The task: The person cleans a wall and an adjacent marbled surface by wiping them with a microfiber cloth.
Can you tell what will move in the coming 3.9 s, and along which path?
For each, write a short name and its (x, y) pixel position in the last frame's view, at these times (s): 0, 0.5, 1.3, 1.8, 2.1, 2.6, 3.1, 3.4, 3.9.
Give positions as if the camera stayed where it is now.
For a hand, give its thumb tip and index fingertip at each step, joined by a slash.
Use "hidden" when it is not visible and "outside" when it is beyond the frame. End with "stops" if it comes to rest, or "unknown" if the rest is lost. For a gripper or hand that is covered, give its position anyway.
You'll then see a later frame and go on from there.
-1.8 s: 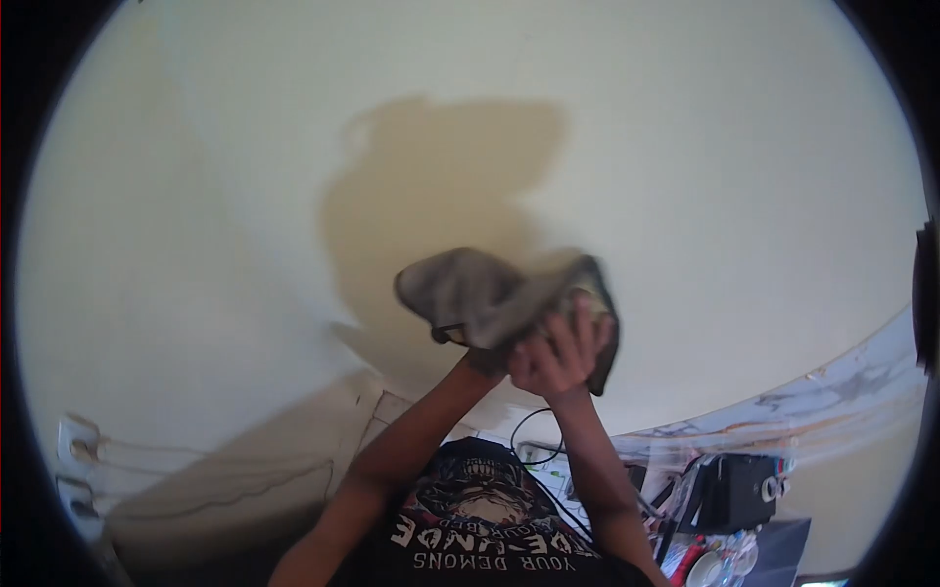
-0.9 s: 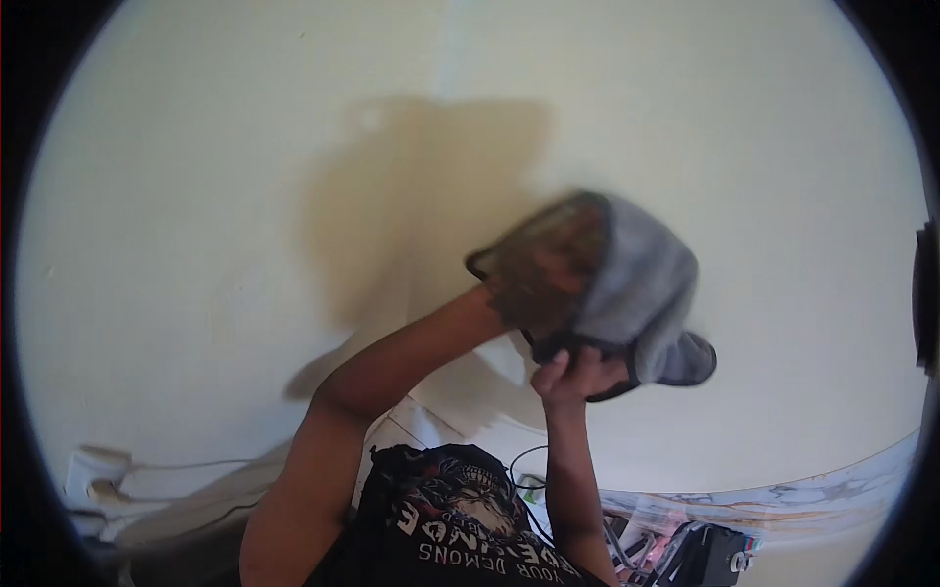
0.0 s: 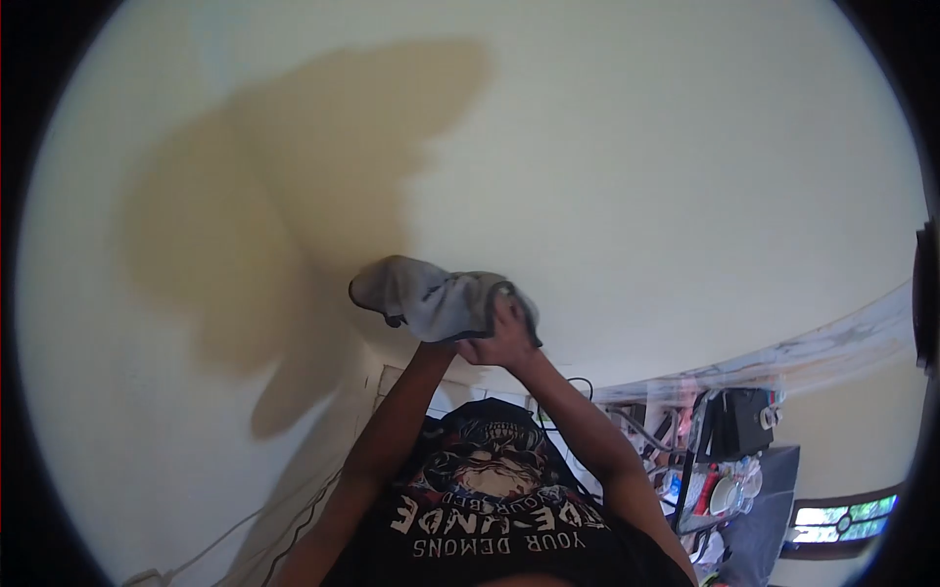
gray and yellow microfiber cloth: (445, 302) (673, 338) (676, 350) (463, 301) (406, 302) (544, 345) (768, 338) (854, 274) (694, 219)
left hand: (494, 310)/(491, 278) (681, 354)/(693, 338) (654, 372)/(673, 359) (464, 316)/(461, 287) (423, 306)/(409, 291) (553, 349)/(553, 328) (760, 352)/(771, 327) (844, 292)/(868, 267) (697, 254)/(700, 211)
right hand: (454, 336)/(467, 312) (647, 372)/(663, 323) (666, 374)/(676, 357) (450, 340)/(454, 304) (391, 347)/(373, 324) (560, 372)/(560, 349) (756, 353)/(767, 328) (848, 300)/(866, 284) (684, 253)/(709, 209)

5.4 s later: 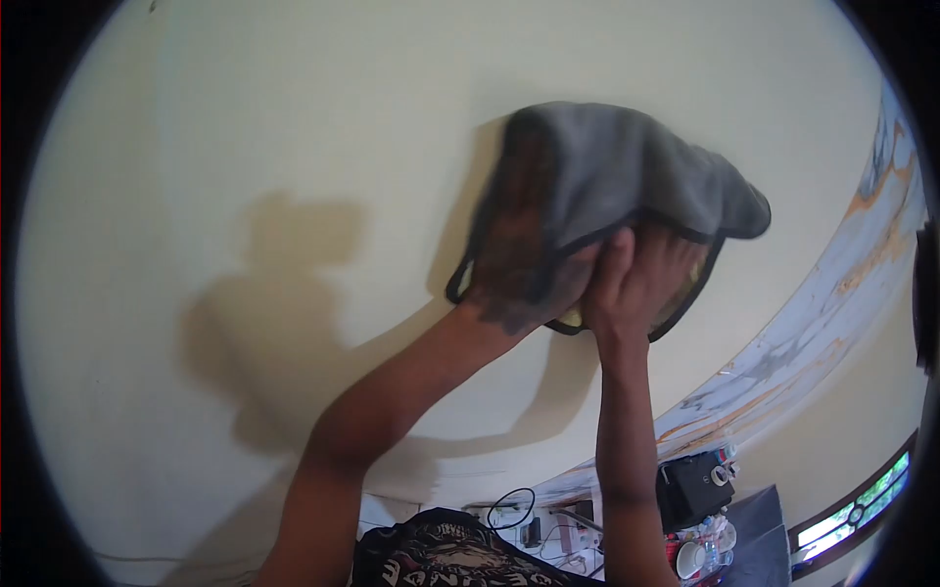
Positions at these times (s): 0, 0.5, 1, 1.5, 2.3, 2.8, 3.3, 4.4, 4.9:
gray and yellow microfiber cloth: (609, 198) (449, 245) (700, 276) (710, 256) (279, 255) (639, 207) (673, 286) (257, 232) (717, 139)
left hand: (608, 237)/(602, 173) (493, 293)/(430, 255) (678, 316)/(670, 295) (707, 282)/(747, 228) (351, 285)/(280, 260) (639, 262)/(644, 220) (655, 319)/(690, 283) (295, 246)/(269, 220) (692, 158)/(711, 104)
right hand: (616, 233)/(655, 185) (435, 307)/(463, 248) (723, 304)/(724, 281) (710, 292)/(736, 278) (252, 294)/(276, 251) (633, 268)/(665, 237) (641, 331)/(680, 301) (231, 289)/(251, 236) (711, 170)/(738, 137)

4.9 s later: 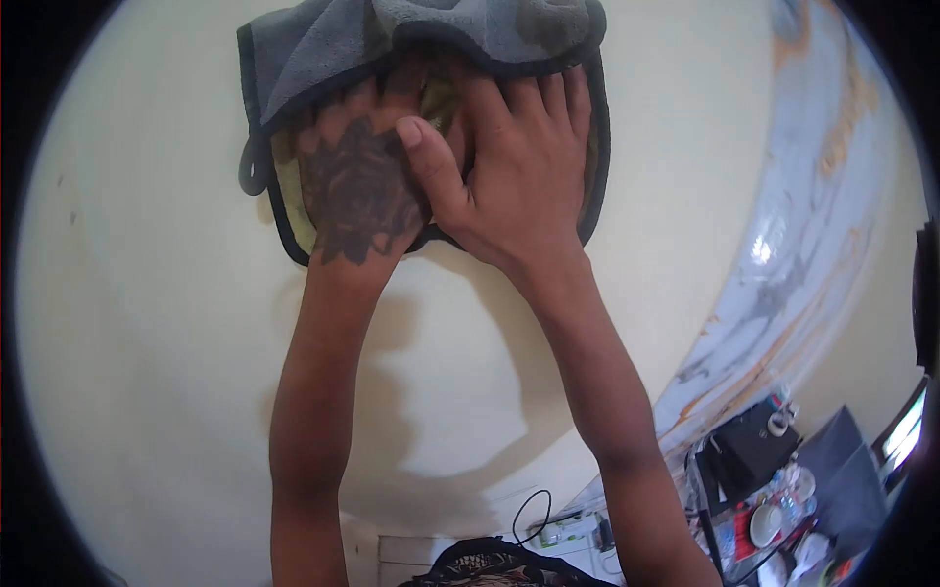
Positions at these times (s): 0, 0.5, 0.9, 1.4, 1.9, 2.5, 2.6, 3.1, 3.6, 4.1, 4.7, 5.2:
gray and yellow microfiber cloth: (433, 81) (730, 144) (677, 91) (315, 424) (514, 394) (672, 363) (695, 339) (734, 306) (692, 365) (725, 332) (757, 338) (760, 293)
left hand: (435, 120)/(419, 51) (730, 179)/(727, 139) (686, 126)/(691, 82) (366, 406)/(347, 370) (508, 421)/(497, 402) (672, 366)/(668, 348) (694, 345)/(693, 322) (736, 312)/(739, 299) (688, 378)/(696, 352) (725, 346)/(726, 327) (759, 346)/(760, 320) (754, 311)/(749, 290)
right hand: (409, 127)/(456, 58) (753, 182)/(761, 153) (693, 120)/(721, 99) (338, 452)/(349, 421) (511, 416)/(518, 393) (674, 367)/(689, 344) (694, 342)/(708, 316) (731, 310)/(749, 291) (693, 363)/(710, 339) (731, 331)/(738, 291) (758, 337)/(766, 314) (766, 294)/(769, 269)

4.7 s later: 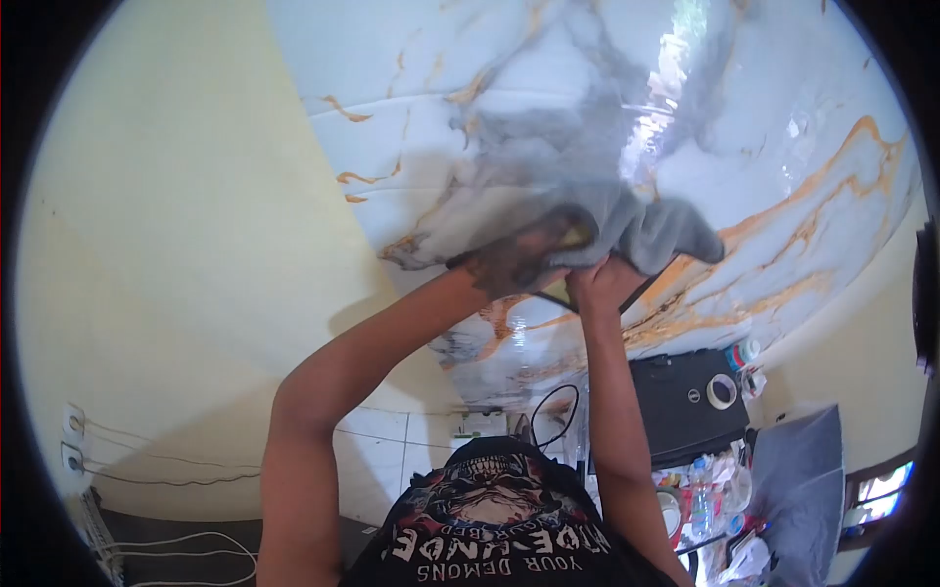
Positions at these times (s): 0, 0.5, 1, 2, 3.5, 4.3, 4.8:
gray and yellow microfiber cloth: (587, 235) (532, 140) (433, 217) (646, 65) (666, 140) (458, 285) (615, 154)
left hand: (583, 249)/(586, 201) (527, 175)/(501, 135) (477, 250)/(443, 226) (637, 102)/(577, 11) (656, 186)/(637, 125) (489, 303)/(461, 263) (605, 173)/(587, 134)
right hand: (598, 235)/(634, 199) (539, 142)/(563, 96) (443, 233)/(444, 210) (646, 51)/(675, 20) (704, 127)/(733, 93) (469, 297)/(467, 271) (624, 161)/(637, 127)

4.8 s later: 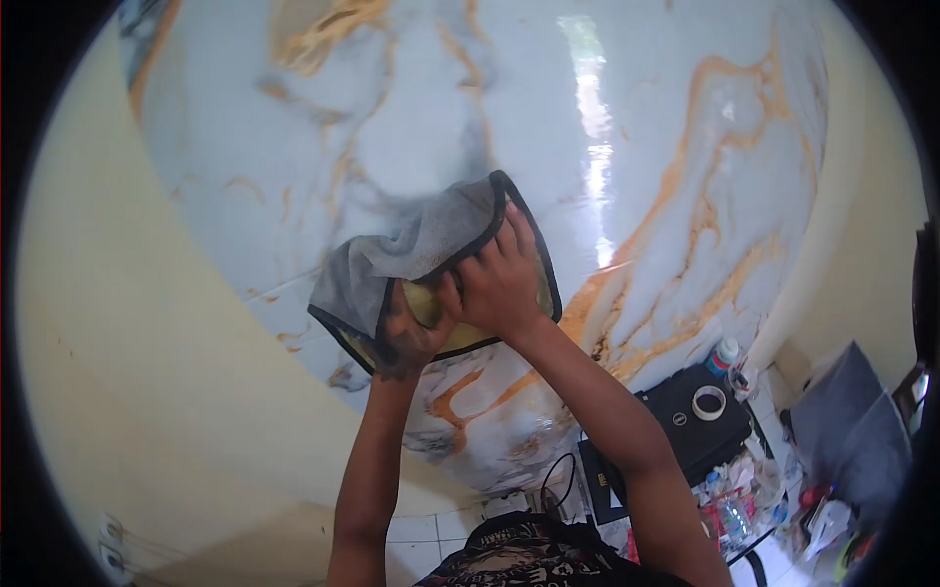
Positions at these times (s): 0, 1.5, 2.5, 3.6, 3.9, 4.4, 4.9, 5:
gray and yellow microfiber cloth: (436, 267) (596, 176) (534, 208) (224, 152) (179, 164) (246, 144) (385, 353) (409, 396)
left hand: (439, 283)/(410, 262) (587, 204)/(588, 153) (517, 226)/(530, 189) (228, 164)/(197, 133) (188, 164)/(154, 152) (249, 174)/(229, 141) (398, 373)/(367, 355) (418, 404)/(393, 385)
right hand: (442, 271)/(444, 238) (623, 171)/(649, 149) (524, 193)/(557, 148) (205, 134)/(229, 69) (144, 145)/(143, 103) (235, 129)/(283, 67) (381, 357)/(384, 321) (412, 398)/(407, 371)

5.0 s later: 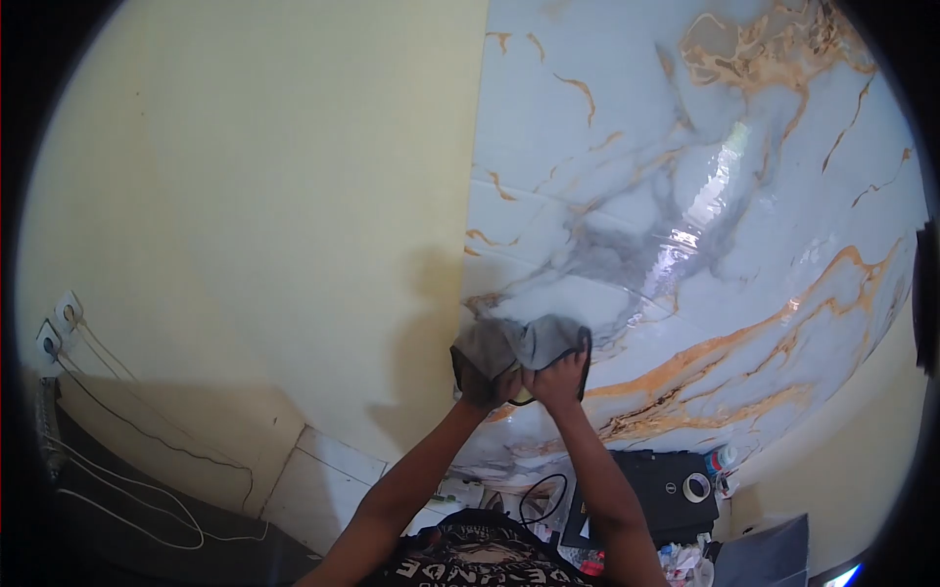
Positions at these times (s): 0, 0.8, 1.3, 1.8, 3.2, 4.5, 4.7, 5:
gray and yellow microfiber cloth: (521, 352) (396, 419) (383, 455) (398, 440) (219, 348) (72, 197) (67, 190) hidden
left hand: (519, 363)/(510, 335) (401, 441)/(400, 417) (369, 471)/(374, 448) (384, 448)/(381, 423) (218, 366)/(206, 353) (75, 191)/(68, 184) (65, 193)/(61, 190) unknown
right hand: (526, 356)/(539, 331) (404, 429)/(437, 404) (370, 471)/(422, 462) (387, 441)/(413, 427) (235, 343)/(248, 316) (74, 177)/(79, 154) (65, 173)/(71, 147) unknown

